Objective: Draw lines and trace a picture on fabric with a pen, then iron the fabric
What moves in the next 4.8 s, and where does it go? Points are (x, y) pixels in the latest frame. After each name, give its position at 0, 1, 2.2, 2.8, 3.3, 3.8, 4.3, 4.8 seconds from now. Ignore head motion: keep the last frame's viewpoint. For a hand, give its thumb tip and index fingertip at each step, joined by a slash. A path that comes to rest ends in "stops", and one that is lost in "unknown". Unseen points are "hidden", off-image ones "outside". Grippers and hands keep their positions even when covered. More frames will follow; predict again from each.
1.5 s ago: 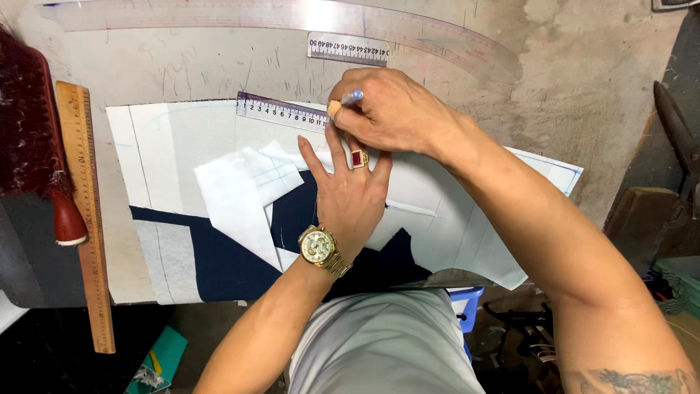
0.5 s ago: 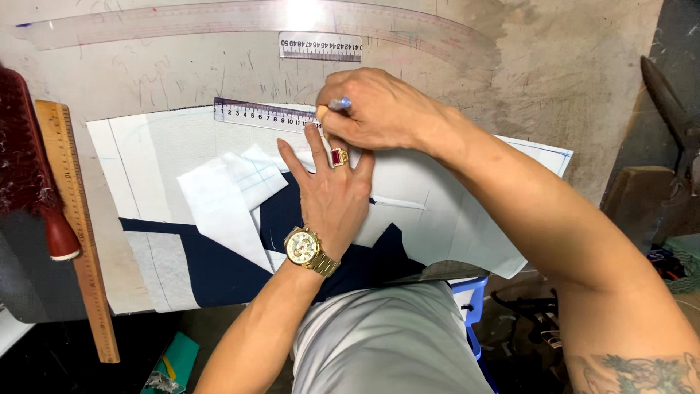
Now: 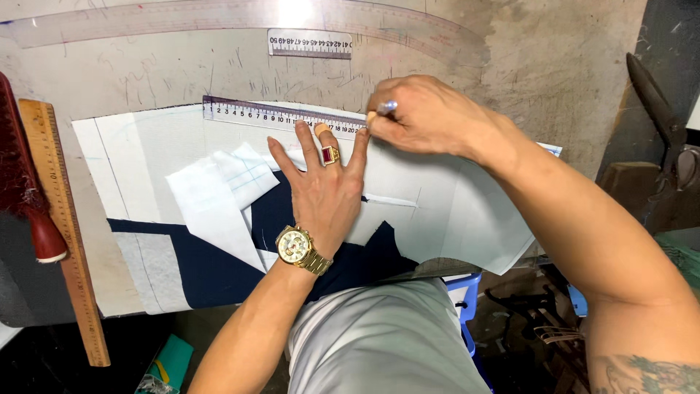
blue ballpoint pen: (384, 108) (358, 114) (552, 238) hidden hidden (398, 275) (289, 224) (423, 251)
clear straight ruler: (334, 125) (331, 121) (295, 18) stops
orange printed card template: hidden hidden hidden hidden hidden hidden (121, 196) (214, 179)
white and navy fabric panel: (306, 202) (306, 202) (345, 240) (377, 212) (328, 236) (328, 236) (371, 198) (373, 202)
left hand: (347, 166)/(358, 134) (347, 168)/(355, 141) (190, 172)/(162, 151) outside unknown
right hand: (356, 116)/(392, 130) (331, 119)/(356, 127) (534, 218)/(550, 217) (531, 186)/(551, 182) unknown

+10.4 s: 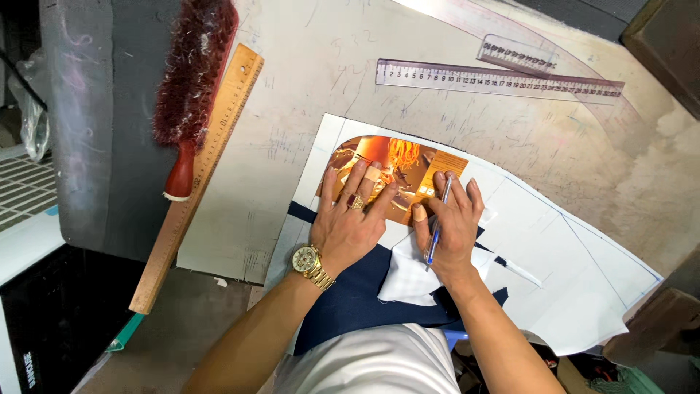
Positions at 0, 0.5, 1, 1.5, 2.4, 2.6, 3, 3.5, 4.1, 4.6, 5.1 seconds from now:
blue ballpoint pen: (439, 222) (439, 223) (438, 223) (476, 188) (334, 143) (322, 159) (329, 153) (347, 136) (354, 142) (371, 136) (381, 138)
orange printed card template: (393, 177) (394, 177) (393, 177) (385, 181) (372, 195) (363, 199) (369, 192) (374, 182) stops
left hand: (381, 208)/(397, 182) (396, 203)/(405, 180) (415, 194)/(423, 168) (404, 192)/(418, 171) (395, 193)/(404, 178) (391, 189)/(395, 176) (401, 191)/(408, 175) (398, 195)/(410, 166) (395, 194)/(412, 168) (395, 194)/(418, 166) (395, 194)/(418, 167)
right hand: (416, 203)/(426, 202) (417, 204)/(425, 202) (417, 206)/(425, 202) (436, 177)/(420, 166) (312, 167)/(322, 149) (304, 179)/(317, 163) (311, 175)/(324, 160) (328, 153)/(344, 153) (333, 156)/(345, 155) (343, 148)/(355, 153) (363, 145)/(374, 152)

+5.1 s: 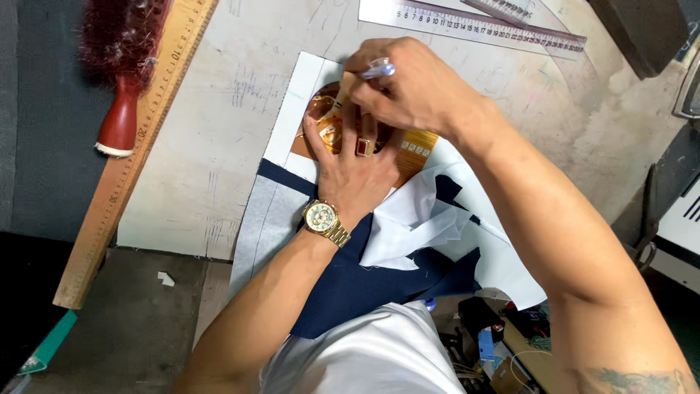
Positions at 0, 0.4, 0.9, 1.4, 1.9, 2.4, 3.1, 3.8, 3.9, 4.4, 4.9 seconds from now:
blue ballpoint pen: (375, 71) (433, 75) (437, 87) (427, 77) (380, 73) (318, 90) (381, 167) (267, 250) (237, 274) (422, 300) (314, 237)
clear straight ruler: (474, 27) (474, 27) (474, 27) (474, 27) (474, 27) (474, 27) (474, 27) (474, 27) (485, 35) (379, 86) (268, 140)
orange printed card template: (364, 131) (367, 128) (368, 128) (368, 129) (366, 129) (357, 145) (333, 143) hidden hidden hidden hidden
white and navy fabric panel: (421, 213) (421, 213) (421, 213) (421, 213) (421, 213) (421, 213) (421, 213) (452, 217) (449, 222) (445, 213) (445, 213)
left hand: (382, 146)/(408, 112) (381, 148)/(404, 116) (384, 149)/(404, 118) (383, 147)/(407, 114) (380, 150)/(406, 113) (380, 153)/(400, 133) (288, 119)/(262, 82) unknown
right hand: (355, 79)/(367, 90) (415, 86)/(425, 97) (418, 91)/(429, 102) (411, 89)/(424, 97) (364, 82)/(374, 90) (306, 107)/(318, 109) (365, 154)/(371, 127) (245, 219)/(248, 206) (208, 262)/(207, 233) (424, 251)/(425, 245) (302, 223)/(309, 211)

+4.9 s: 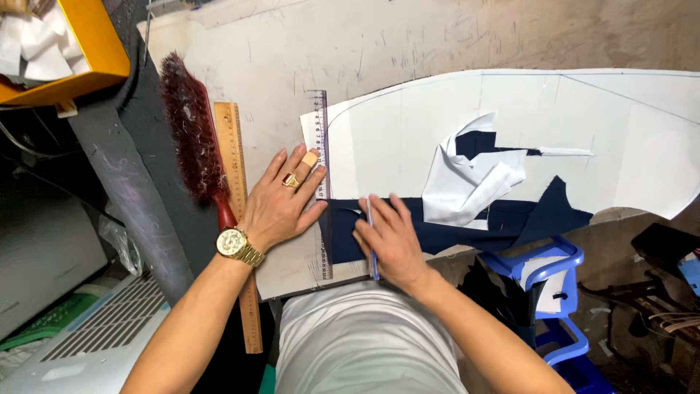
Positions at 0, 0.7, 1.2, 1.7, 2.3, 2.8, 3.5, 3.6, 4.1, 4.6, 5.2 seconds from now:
blue ballpoint pen: (372, 239) (395, 210) (399, 195) (379, 176) (350, 167) (352, 170) (352, 161) (346, 176) (401, 173) (606, 238) outside
clear straight ruler: (319, 184) (320, 169) (324, 168) (325, 167) (324, 167) (325, 167) (323, 166) (323, 166) (299, 157) (247, 161) (246, 169)
left hand: (327, 197)/(325, 166) (322, 186)/(322, 153) (321, 185)/(321, 151) (320, 184)/(320, 150) (318, 185)/(320, 151) (318, 186)/(319, 151) (318, 185)/(318, 151) (318, 185)/(319, 151) (293, 173)/(304, 152) (265, 169)/(270, 159) (340, 12)/outside
right hand: (358, 232)/(358, 221) (380, 199)/(379, 184) (378, 181)/(378, 177) (362, 168)/(361, 164) (337, 164)/(332, 159) (335, 168)/(329, 164) (333, 160)/(327, 158) (329, 167)/(325, 164) (385, 165)/(384, 159) (592, 220)/(592, 215) (685, 168)/(675, 159)

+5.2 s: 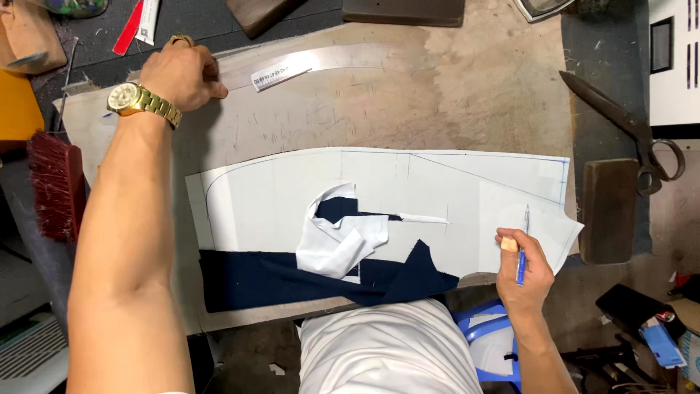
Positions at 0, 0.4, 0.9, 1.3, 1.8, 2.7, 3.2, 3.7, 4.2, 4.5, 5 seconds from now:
blue ballpoint pen: (523, 247) (497, 223) (384, 211) (480, 172) (375, 189) (379, 182) stops
long clear curved ruler: (268, 62) (174, 19) (191, 143) (356, 169) (353, 157) (354, 153) (356, 152) (356, 153) (354, 151) stops
left hand: (224, 94)/(212, 78) outside/(178, 14) (224, 157)/(223, 141) (259, 206)/(274, 218) (302, 194)/(290, 167) (299, 191)/(289, 168) (298, 191)/(286, 168) stops
right hand: (509, 240)/(501, 232) (481, 217)/(475, 204) (354, 221)/(362, 206) (456, 177)/(464, 172) (360, 186)/(359, 180) (365, 179)/(363, 178) (365, 180)/(363, 179) (365, 179)/(363, 178) (363, 179)/(363, 178) (364, 180)/(364, 180) (356, 183)/(363, 180)

